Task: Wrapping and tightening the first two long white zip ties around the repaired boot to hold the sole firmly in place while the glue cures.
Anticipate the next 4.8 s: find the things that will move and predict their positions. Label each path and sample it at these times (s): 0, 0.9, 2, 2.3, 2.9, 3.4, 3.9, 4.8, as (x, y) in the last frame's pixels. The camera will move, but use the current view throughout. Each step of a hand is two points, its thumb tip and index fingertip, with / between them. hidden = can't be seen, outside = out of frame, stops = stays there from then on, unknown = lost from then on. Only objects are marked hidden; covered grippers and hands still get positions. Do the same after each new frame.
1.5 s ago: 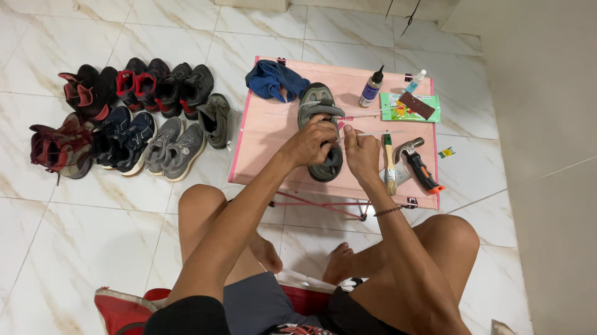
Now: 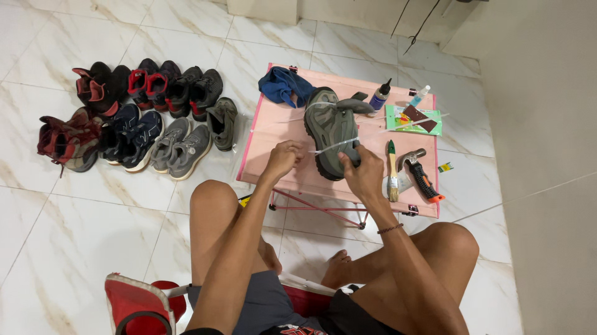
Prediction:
grey-green hiking boot: (331, 132) (347, 124) (339, 132) stops
long white zip tie: (338, 144) (355, 139) (353, 151) (353, 151) (355, 153) (355, 155) (357, 156) (351, 158)
long white zip tie: (319, 104) (327, 85) (318, 105) stops
left hand: (298, 154)/(304, 147) (338, 135)/(341, 132) (342, 158)/(342, 153) (341, 157)/(342, 153) (341, 157)/(337, 160) (340, 161)/(337, 164) (340, 163)/(339, 160) (338, 158)/(333, 160)
right hand: (341, 155)/(351, 156) (361, 146)/(360, 156) (347, 148)/(351, 161) (346, 151)/(348, 162) (345, 149)/(345, 160) (347, 150)/(345, 160) (344, 160)/(347, 164) (339, 157)/(337, 166)

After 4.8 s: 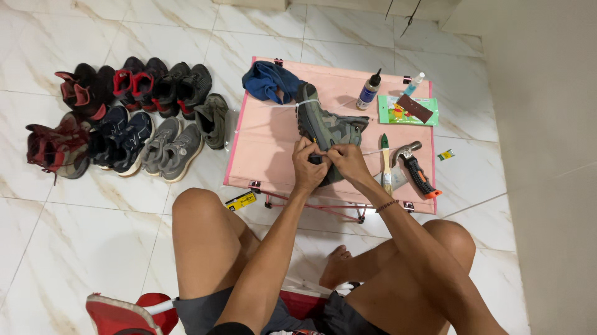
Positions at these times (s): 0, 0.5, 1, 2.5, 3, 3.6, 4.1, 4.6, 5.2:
grey-green hiking boot: (326, 129) (331, 132) (327, 131) (330, 111) (324, 108) (321, 115) (336, 114) (337, 114) (348, 112)
long white zip tie: (341, 154) (342, 150) (333, 153) (341, 148) (346, 151) (329, 167) (339, 165) (349, 164) hidden
long white zip tie: (304, 102) (307, 99) (305, 99) (296, 70) (308, 77) (316, 111) (313, 122) (333, 89) (326, 118)
left hand: (327, 154)/(322, 157) (331, 140)/(302, 119) (323, 141)/(298, 119) (302, 111)/(309, 103) (320, 119)/(313, 94) (313, 135)/(302, 107) (328, 126)/(309, 99) (339, 122)/(318, 98) (321, 131)/(315, 96)
right hand: (331, 152)/(329, 161) (348, 135)/(357, 139) (335, 135)/(350, 131) (363, 118)/(378, 95) (364, 126)/(390, 98) (330, 157)/(360, 117) (328, 159)/(378, 109) (361, 132)/(373, 116) (331, 154)/(393, 111)

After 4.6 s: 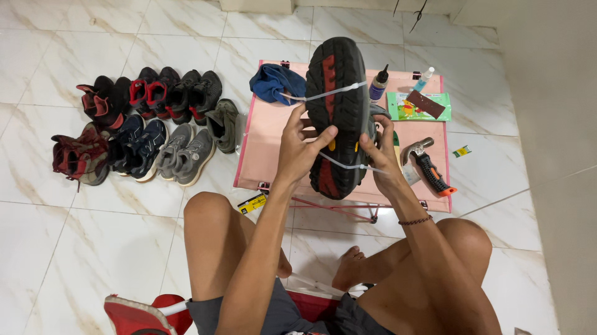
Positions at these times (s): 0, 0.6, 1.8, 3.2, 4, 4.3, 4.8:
grey-green hiking boot: (340, 116) (352, 114) (335, 138) (341, 136) stops
long white zip tie: (353, 167) hidden (385, 131) (376, 129) stops
long white zip tie: (332, 92) (327, 122) (310, 132) (310, 140) (309, 142) (308, 144) (306, 146)
left hand: (338, 126)/(317, 102) (323, 134)/(316, 100) (272, 118)/(271, 114) (306, 156)/(312, 158) (309, 158)/(311, 159) (306, 160)/(308, 162) (305, 163)/(305, 165)
right hand: (363, 134)/(375, 117) (333, 158)/(394, 112) (344, 160)/(341, 138) (321, 143)/(325, 143) (309, 166)/(304, 164) (308, 169)/(303, 169) (307, 177)/(302, 174)

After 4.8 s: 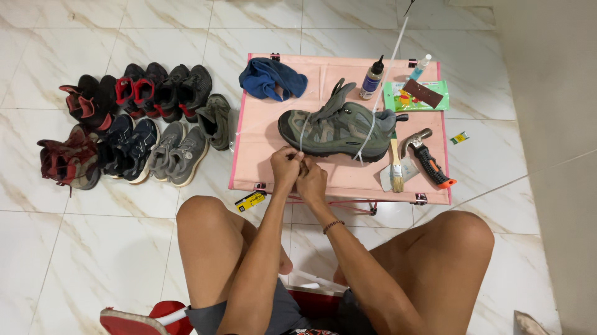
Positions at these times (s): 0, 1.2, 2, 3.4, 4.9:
grey-green hiking boot: (337, 129) (321, 144) (320, 160) (328, 159) (330, 141)
long white zip tie: (373, 121) (350, 162) (340, 176) (347, 177) (355, 172)
long white zip tie: (301, 136) (307, 114) (319, 116) (315, 130) (312, 115)
left hand: (302, 154)/(302, 156) (283, 120)/(278, 94) (307, 126)/(314, 121) (310, 126)/(306, 113) (354, 177)/(354, 176)
right hand: (304, 168)/(299, 165) (366, 143)/(370, 144) (319, 112)/(320, 123) (357, 179)/(362, 188) (359, 185)/(354, 190)

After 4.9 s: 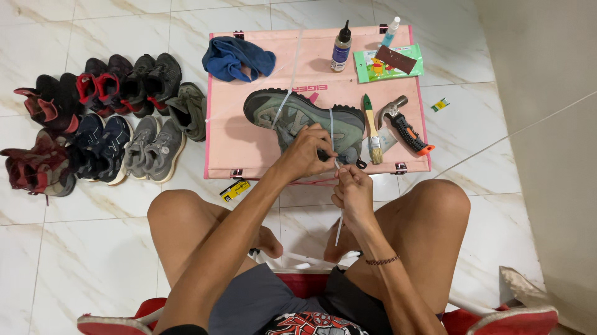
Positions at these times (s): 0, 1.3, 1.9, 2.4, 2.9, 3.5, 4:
grey-green hiking boot: (306, 126) (301, 142) (301, 136) (297, 125) (292, 120) (319, 107) (343, 103)
long white zip tie: (334, 156) (327, 172) (322, 160) (319, 135) (316, 137) (356, 113) (376, 126)
long white zip tie: (284, 100) (278, 120) (273, 111) (258, 86) (265, 96) (267, 87) (294, 64)
blue cloth: (237, 60) (237, 60) (237, 60) (237, 60) (239, 56) (238, 59) (94, 42)
left hand: (334, 161)/(334, 160) (351, 156)/(351, 113) (292, 182)/(287, 141) (295, 114)/(306, 86) (217, 69)/(219, 59) (211, 41)/(213, 40) (44, 5)/(36, 34)
right hand: (340, 169)/(335, 175) (348, 179)/(352, 181) (333, 153)/(341, 163) (343, 132)/(331, 163) (301, 161)/(326, 129) (347, 131)/(358, 114) (380, 133)/(361, 116)

